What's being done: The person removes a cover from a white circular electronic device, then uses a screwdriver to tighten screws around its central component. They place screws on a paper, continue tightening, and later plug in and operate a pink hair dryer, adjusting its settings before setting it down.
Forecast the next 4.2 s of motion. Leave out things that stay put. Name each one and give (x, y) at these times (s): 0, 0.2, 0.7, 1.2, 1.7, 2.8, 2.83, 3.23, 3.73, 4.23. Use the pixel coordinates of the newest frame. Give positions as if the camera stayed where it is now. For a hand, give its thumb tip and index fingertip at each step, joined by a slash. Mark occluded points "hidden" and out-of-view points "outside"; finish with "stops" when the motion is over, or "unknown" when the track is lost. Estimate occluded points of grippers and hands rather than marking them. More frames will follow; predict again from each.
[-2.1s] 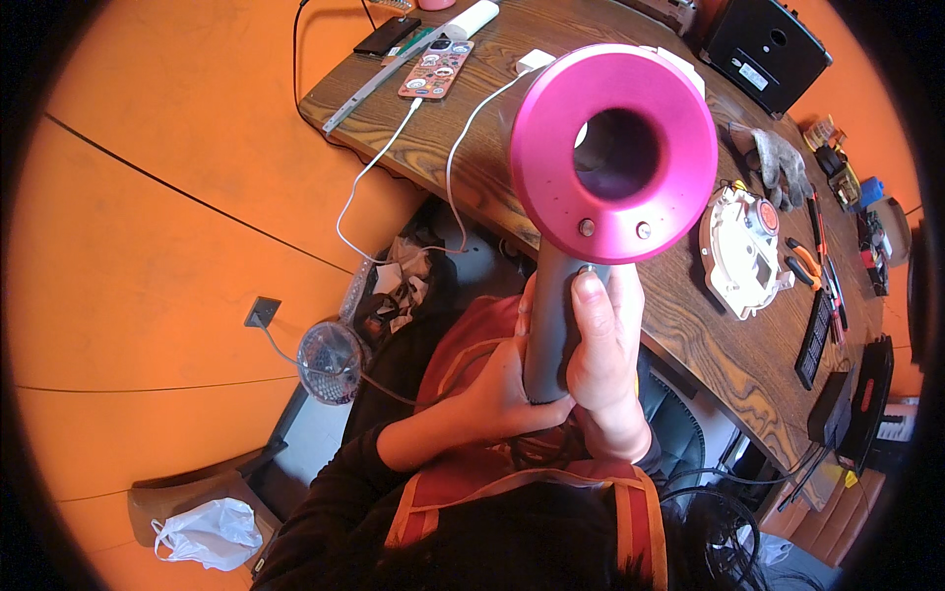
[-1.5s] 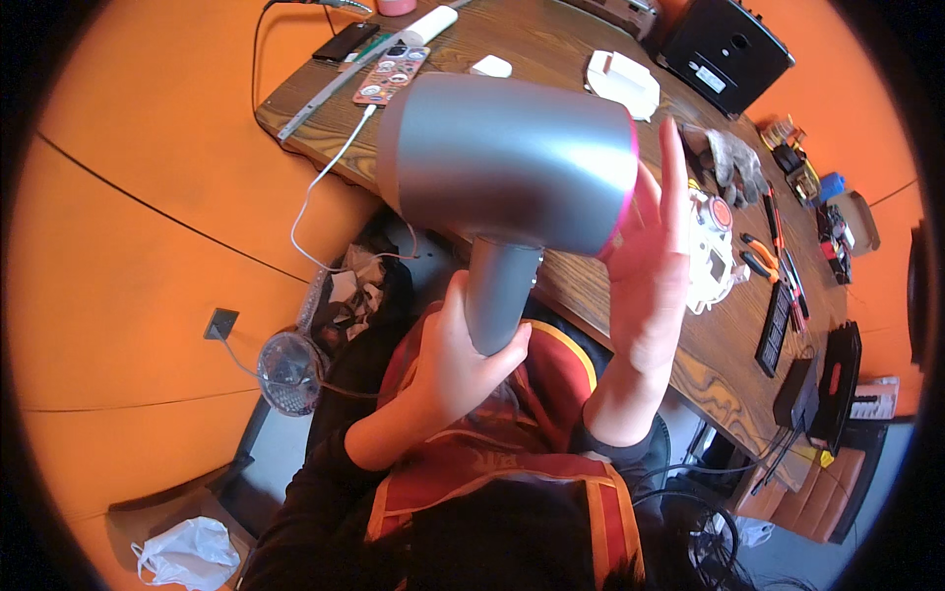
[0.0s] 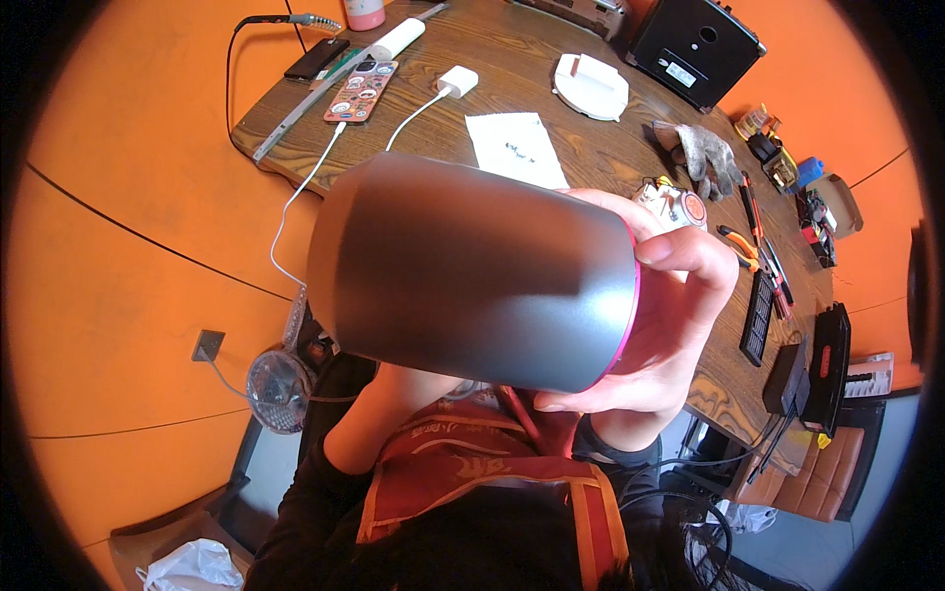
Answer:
pink and grey hair dryer: (475, 273) (480, 276) (487, 259) (493, 259) (470, 214) (452, 194) (448, 191) (440, 174) (443, 184) (408, 186)
left hand: (484, 342)/(480, 305) (481, 339)/(477, 309) (485, 346)/(477, 309) (480, 349)/(469, 307) (496, 356)/(483, 312) (492, 334)/(484, 303) (489, 333)/(484, 300) (476, 307)/(482, 281) (489, 313)/(488, 284) (409, 202)/(455, 218)
right hand: (525, 414)/(648, 244) (544, 413)/(606, 285) (542, 398)/(642, 252) (550, 381)/(617, 270) (676, 327)/(741, 130) unknown

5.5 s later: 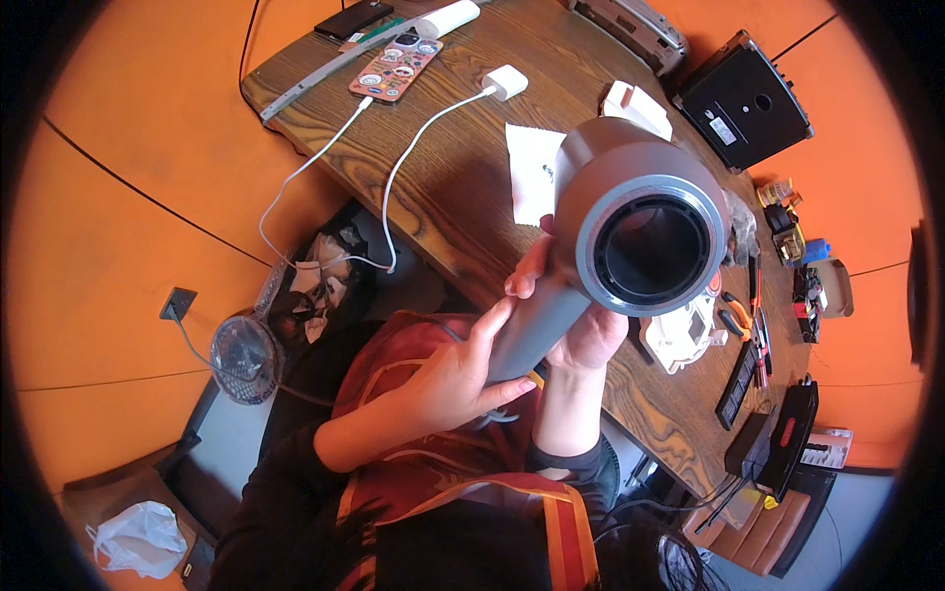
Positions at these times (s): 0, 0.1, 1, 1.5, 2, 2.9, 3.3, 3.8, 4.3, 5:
pink and grey hair dryer: (613, 244) (612, 244) (542, 166) (567, 183) (612, 190) (470, 220) (435, 214) (483, 280) (612, 407) (651, 485)
grey power plug with cord: (176, 307) (176, 307) (176, 307) (176, 307) (176, 307) (183, 313) (202, 344) (141, 291) (522, 510) (665, 550)
left hand: (526, 387)/(499, 294) (528, 389)/(501, 294) (504, 379)/(500, 274) (511, 381)/(509, 287) (452, 321)/(444, 272) (186, 333)/(193, 338) (210, 354)/(211, 355) (175, 342)/(190, 338) (519, 530)/(460, 401) (581, 539)/(595, 456)
right hand: (634, 284)/(541, 210) (632, 281)/(538, 210) (509, 277)/(565, 189) (481, 286)/(526, 216) (590, 264)/(572, 220) (436, 315)/(450, 249) (405, 305)/(429, 229) (434, 392)/(489, 285) (499, 494)/(551, 414) (540, 504)/(596, 464)

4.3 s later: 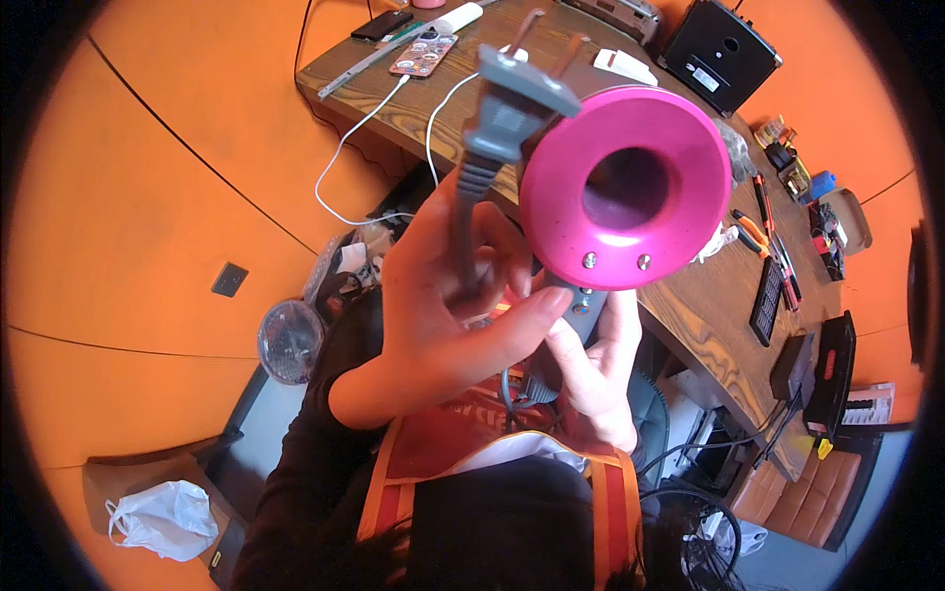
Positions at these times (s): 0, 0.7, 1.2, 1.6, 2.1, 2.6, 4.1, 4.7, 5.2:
pink and grey hair dryer: (617, 214) (670, 261) (668, 256) (659, 246) (665, 247) (652, 226) hidden (828, 175) (751, 159)
grey power plug with cord: (514, 100) (644, 139) (641, 129) (621, 128) (629, 135) (586, 123) hidden hidden hidden
left hand: (554, 295)/(484, 133) (619, 312)/(583, 160) (623, 302)/(581, 156) (618, 285)/(570, 150) (622, 298)/(570, 156) (589, 239)/(571, 170) (606, 252)/(616, 221) (592, 279)/(597, 236) (594, 285)/(597, 242)
right hand: (537, 321)/(572, 239) (579, 337)/(621, 281) (578, 330)/(619, 276) (572, 321)/(612, 263) (571, 324)/(611, 265) (578, 298)/(622, 237) unknown

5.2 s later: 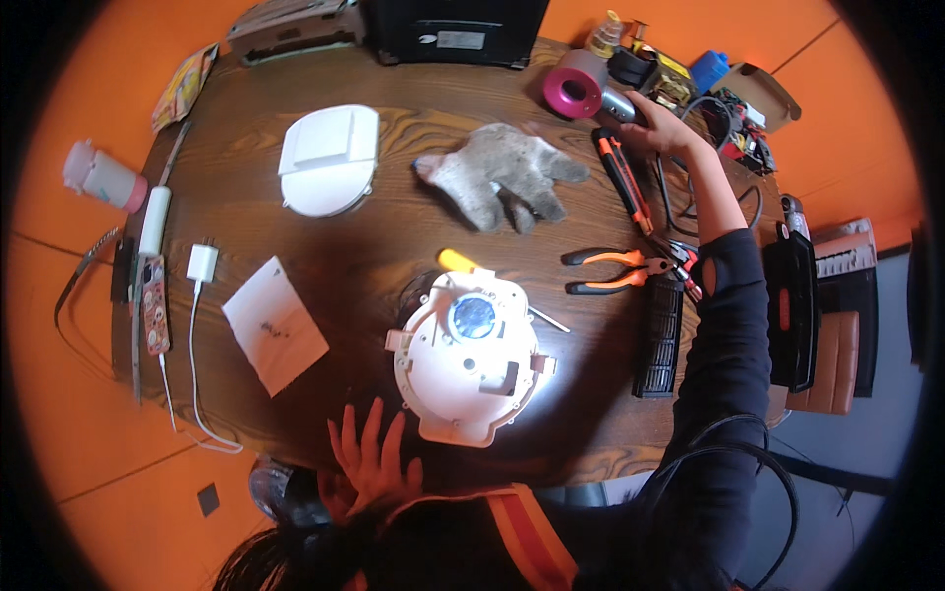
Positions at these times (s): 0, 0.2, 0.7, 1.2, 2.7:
dirty grey work glove: (502, 173) (502, 173) (507, 160) (784, 198) (595, 409)
left hand: (417, 457)/(396, 417) (422, 450)/(401, 413) (416, 451)/(407, 420) (408, 480)/(415, 466) (569, 488)/(580, 481)
right hand: (624, 131)/(619, 101) (610, 127)/(610, 91) (501, 154)/(483, 129) (822, 222)/(837, 225) (602, 483)/(616, 479)

